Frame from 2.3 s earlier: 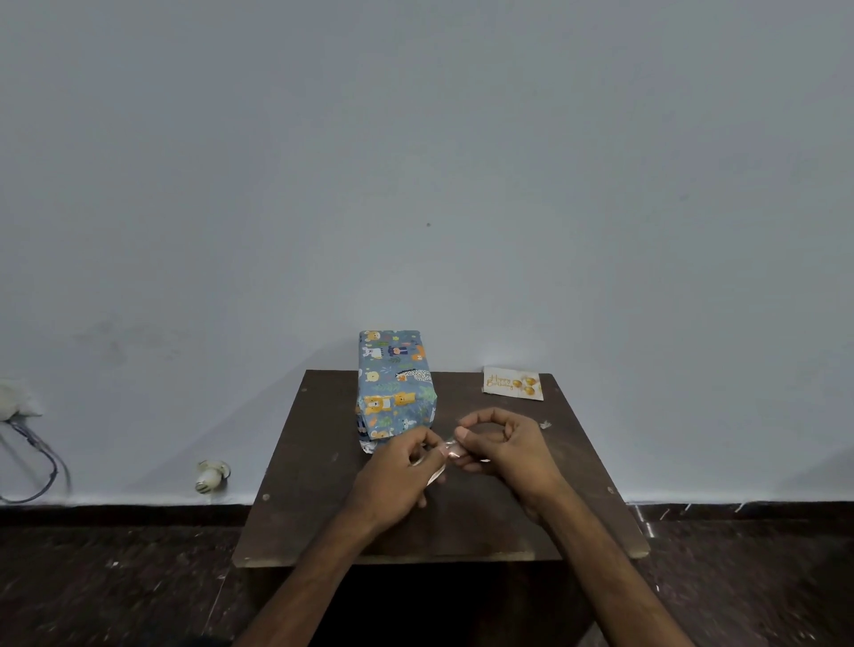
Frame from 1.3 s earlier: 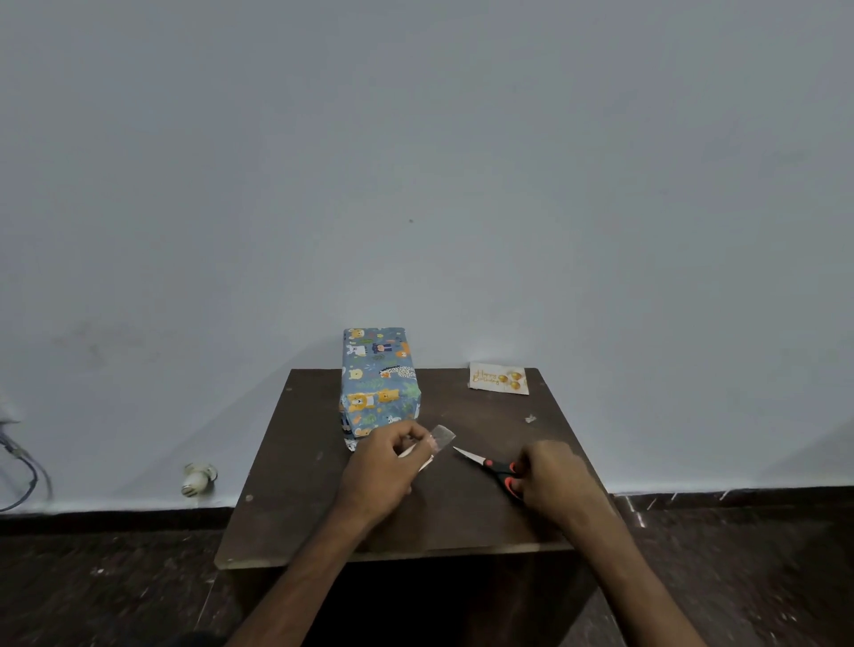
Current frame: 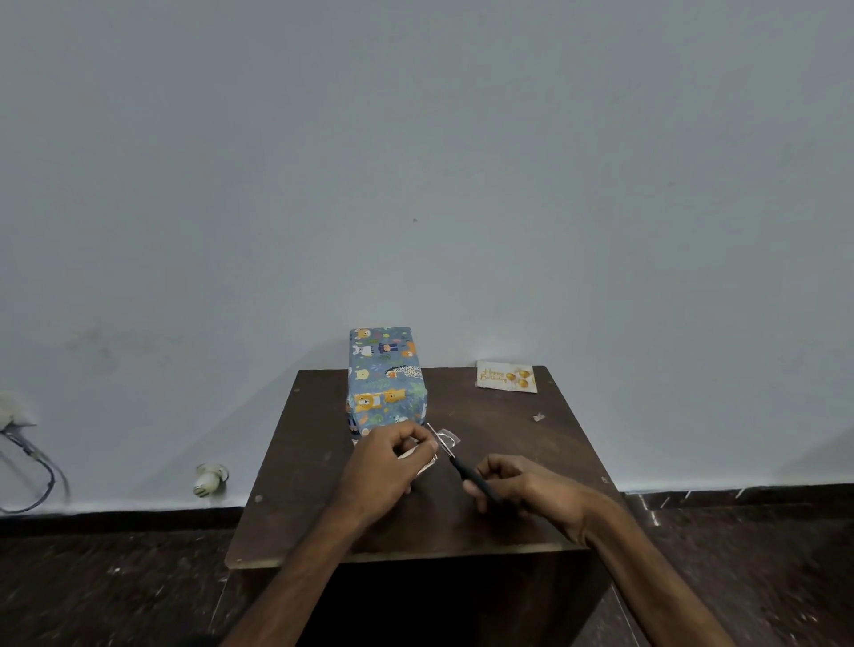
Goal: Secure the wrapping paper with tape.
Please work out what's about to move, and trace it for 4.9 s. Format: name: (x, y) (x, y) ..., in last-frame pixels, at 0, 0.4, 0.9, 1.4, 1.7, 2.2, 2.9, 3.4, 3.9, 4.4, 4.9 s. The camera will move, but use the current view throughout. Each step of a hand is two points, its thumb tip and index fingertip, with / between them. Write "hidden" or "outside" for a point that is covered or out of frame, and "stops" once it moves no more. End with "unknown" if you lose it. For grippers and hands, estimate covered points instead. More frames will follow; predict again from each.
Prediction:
box in blue patterned wrapping paper: (386, 382) (386, 382) (386, 382) (386, 382) (386, 382) (386, 382) (386, 382) (378, 382) (381, 395) (367, 389) (378, 390)
roll of clear tape: (419, 458) (416, 457) (414, 458) (406, 477) (411, 469) (529, 399) (559, 450) stops
red and black scissors: (466, 471) (469, 452) (495, 465) (450, 458) stops
left hand: (434, 439)/(436, 449) (432, 438)/(433, 449) (426, 434)/(429, 437) (427, 435)/(422, 421) (408, 418)/(405, 413) (392, 400)/(375, 369) (385, 435)/(382, 375) (373, 434)/(372, 375) (382, 375)/(354, 359) (356, 336)/(356, 335) (374, 385)/(383, 359)
right hand: (463, 488)/(470, 486) (465, 481)/(482, 482) (496, 451)/(507, 449) (432, 436)/(425, 441) (433, 424)/(426, 424) (520, 431)/(520, 428) (470, 441)/(481, 456) (484, 420)/(488, 428) (434, 366)/(410, 373) (389, 402)/(376, 387) (407, 390)/(388, 389)

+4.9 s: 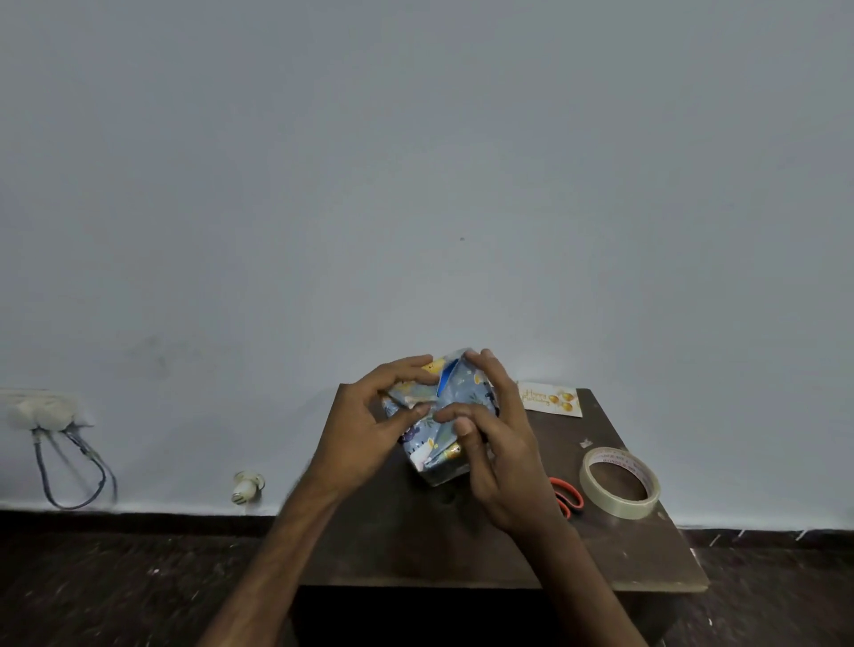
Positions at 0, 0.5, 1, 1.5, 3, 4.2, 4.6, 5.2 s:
box in blue patterned wrapping paper: (439, 414) (439, 408) (431, 407) (421, 407) (455, 419) (416, 415) stops
roll of clear tape: (619, 482) (619, 482) (619, 482) (619, 482) (619, 482) (619, 482) (647, 489) (511, 440)
left hand: (426, 406)/(436, 380) (457, 423)/(443, 386) (481, 462)/(461, 413) (455, 445)/(454, 411) (493, 468)/(448, 363) (424, 471)/(404, 406) (426, 479)/(399, 409) (461, 446)/(463, 435)
right hand: (462, 413)/(441, 411) (478, 390)/(466, 369) (488, 372)/(475, 361) (491, 374)/(484, 372) (478, 408)/(469, 404) (438, 470)/(449, 423) (563, 451)/(585, 439) (514, 455)/(534, 445)

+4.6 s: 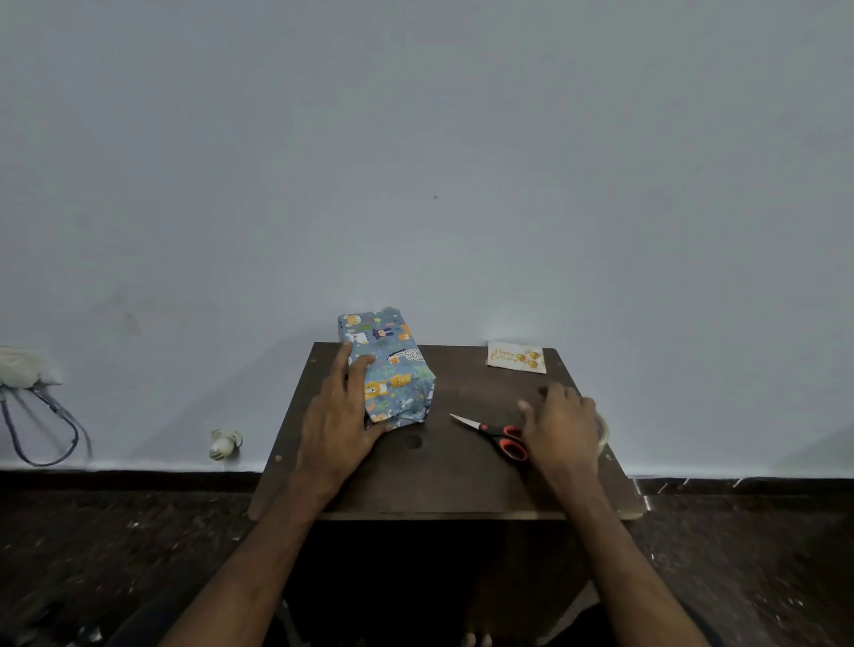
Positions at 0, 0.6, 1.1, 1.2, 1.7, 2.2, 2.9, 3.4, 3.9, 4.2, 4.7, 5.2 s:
roll of clear tape: (595, 430) (473, 382) (459, 398) (462, 398) (447, 430) (448, 427) (453, 426) (457, 423) (464, 420) (468, 422) (463, 424) (453, 424)
red and black scissors: (496, 434) (496, 434) (496, 434) (496, 434) hidden hidden hidden (501, 436) (522, 445) (509, 442) (494, 431) (502, 420)
left hand: (396, 426)/(371, 361) (428, 392)/(431, 383) (449, 418)/(458, 408) (447, 423)/(458, 411) (459, 429)/(458, 425) (458, 438)/(465, 401) (462, 410)/(463, 427) (466, 405)/(464, 422) (469, 403)/(468, 415) (473, 405)/(461, 403) (469, 400)/(448, 395) (458, 396)/(440, 390)
right hand: (525, 400)/(546, 390) (478, 401)/(496, 390) (494, 386)/(497, 366) (492, 385)/(492, 365) (469, 411)/(466, 408) (473, 405)/(467, 420) (475, 400)/(469, 410) (508, 437)/(512, 427) (525, 466)/(522, 464) (501, 454)/(511, 459) (489, 445)/(502, 450) (501, 442)/(513, 440)

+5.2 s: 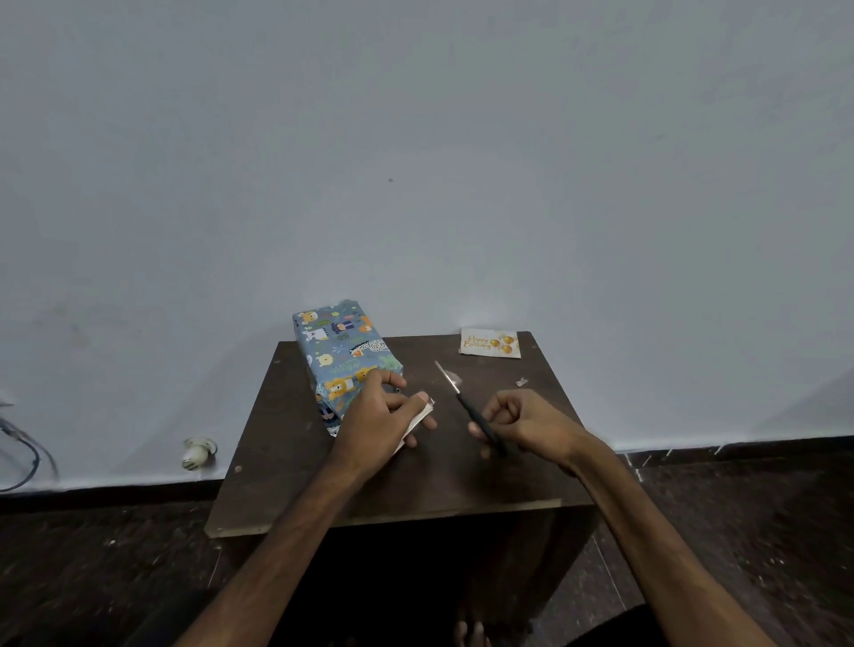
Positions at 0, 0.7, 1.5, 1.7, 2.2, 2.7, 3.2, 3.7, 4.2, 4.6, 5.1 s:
box in blue patterned wrapping paper: (346, 363) (346, 363) (346, 363) (346, 363) (349, 365) (349, 365) (310, 328) (325, 348) (329, 341) (333, 344) (325, 348)
roll of clear tape: (412, 423) (404, 427) (398, 386) (446, 364) (525, 398) (516, 398) stops
red and black scissors: (472, 411) (456, 431) stops
left hand: (423, 391)/(405, 386) (420, 389)/(406, 385) (377, 351)/(399, 354) (390, 340)/(385, 338) (363, 421)/(351, 353) (347, 410)/(349, 357) (278, 324)/(242, 289) (325, 356)/(309, 334) (346, 390)/(295, 341) (326, 370)/(309, 330) (334, 366)/(317, 323)
right hand: (469, 436)/(483, 432) (421, 400)/(423, 400) (405, 411)/(400, 383) (454, 395)/(457, 387) (478, 401)/(482, 389) (457, 400)/(463, 409) (392, 309)/(387, 311) (390, 314)/(386, 337) (405, 311)/(400, 332) (402, 307)/(409, 308) (342, 325)/(334, 327)

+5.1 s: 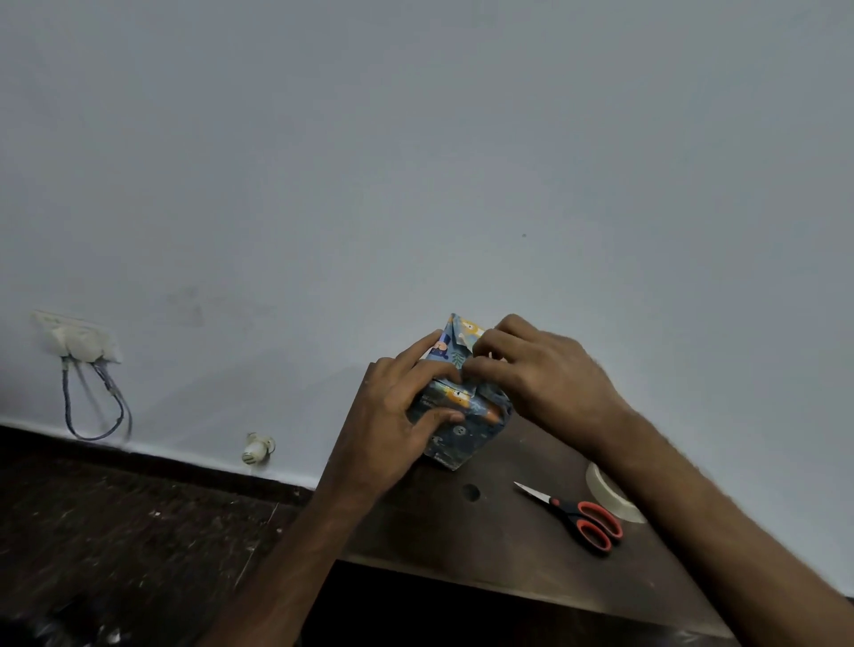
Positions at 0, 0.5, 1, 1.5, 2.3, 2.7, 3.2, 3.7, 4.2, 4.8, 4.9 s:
box in blue patterned wrapping paper: (462, 391) (465, 386) (480, 370) (471, 414) (480, 410) stops
roll of clear tape: (618, 492) (618, 492) (618, 492) (618, 492) (649, 470) (550, 455) (551, 476) (524, 502) (517, 498) stops
left hand: (459, 409)/(458, 364) (459, 407)/(463, 376) (455, 402)/(456, 372) (467, 438)/(471, 377) (477, 430)/(480, 392) (543, 439)/(552, 444) (559, 473)/(556, 476) (536, 512)/(533, 461) (530, 488)/(532, 496) stops
right hand: (489, 374)/(472, 371) (493, 401)/(475, 383) (534, 371)/(532, 346) (467, 456)/(509, 386) (632, 478)/(625, 477) (542, 491)/(542, 480) (567, 461)/(568, 460) (545, 485)/(542, 490) (544, 490)/(531, 485) (537, 484)/(544, 498) (538, 479)/(545, 504)

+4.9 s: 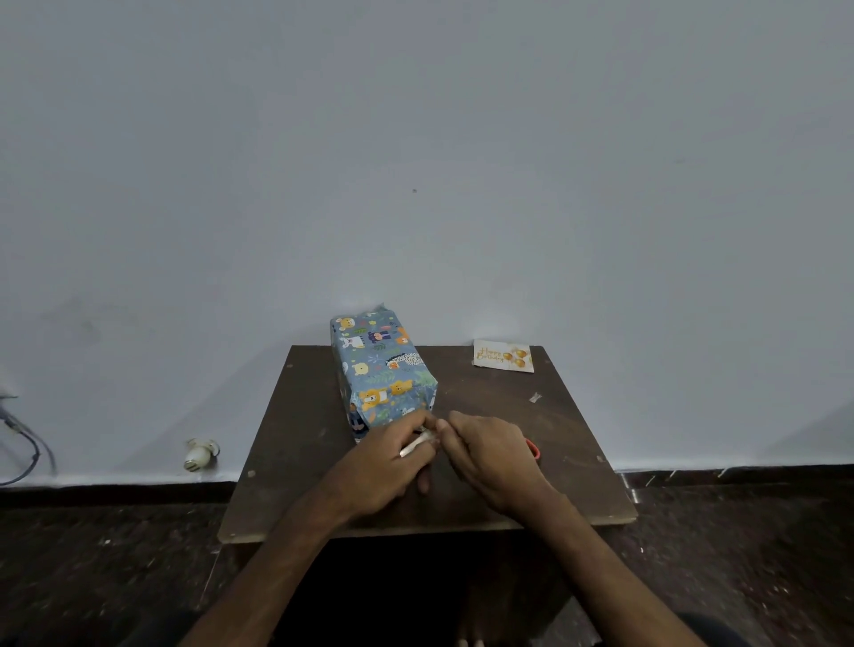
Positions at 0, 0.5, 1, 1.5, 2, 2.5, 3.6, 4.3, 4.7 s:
red and black scissors: (532, 450) (532, 450) (532, 450) (532, 450) (497, 438) (468, 463) (473, 439) (482, 442) (482, 442)
left hand: (438, 436)/(444, 445) (423, 428)/(429, 439) (443, 435)/(442, 445) (432, 427)/(438, 441) (431, 424)/(432, 424) (434, 421)/(424, 418) stops
right hand: (440, 425)/(456, 445) (475, 405)/(467, 407) (449, 425)/(449, 430) (504, 399)/(503, 407) (512, 449)/(518, 444) (485, 498)/(478, 487) (481, 469)/(486, 465) (477, 426)/(494, 435) (548, 386)/(541, 380)

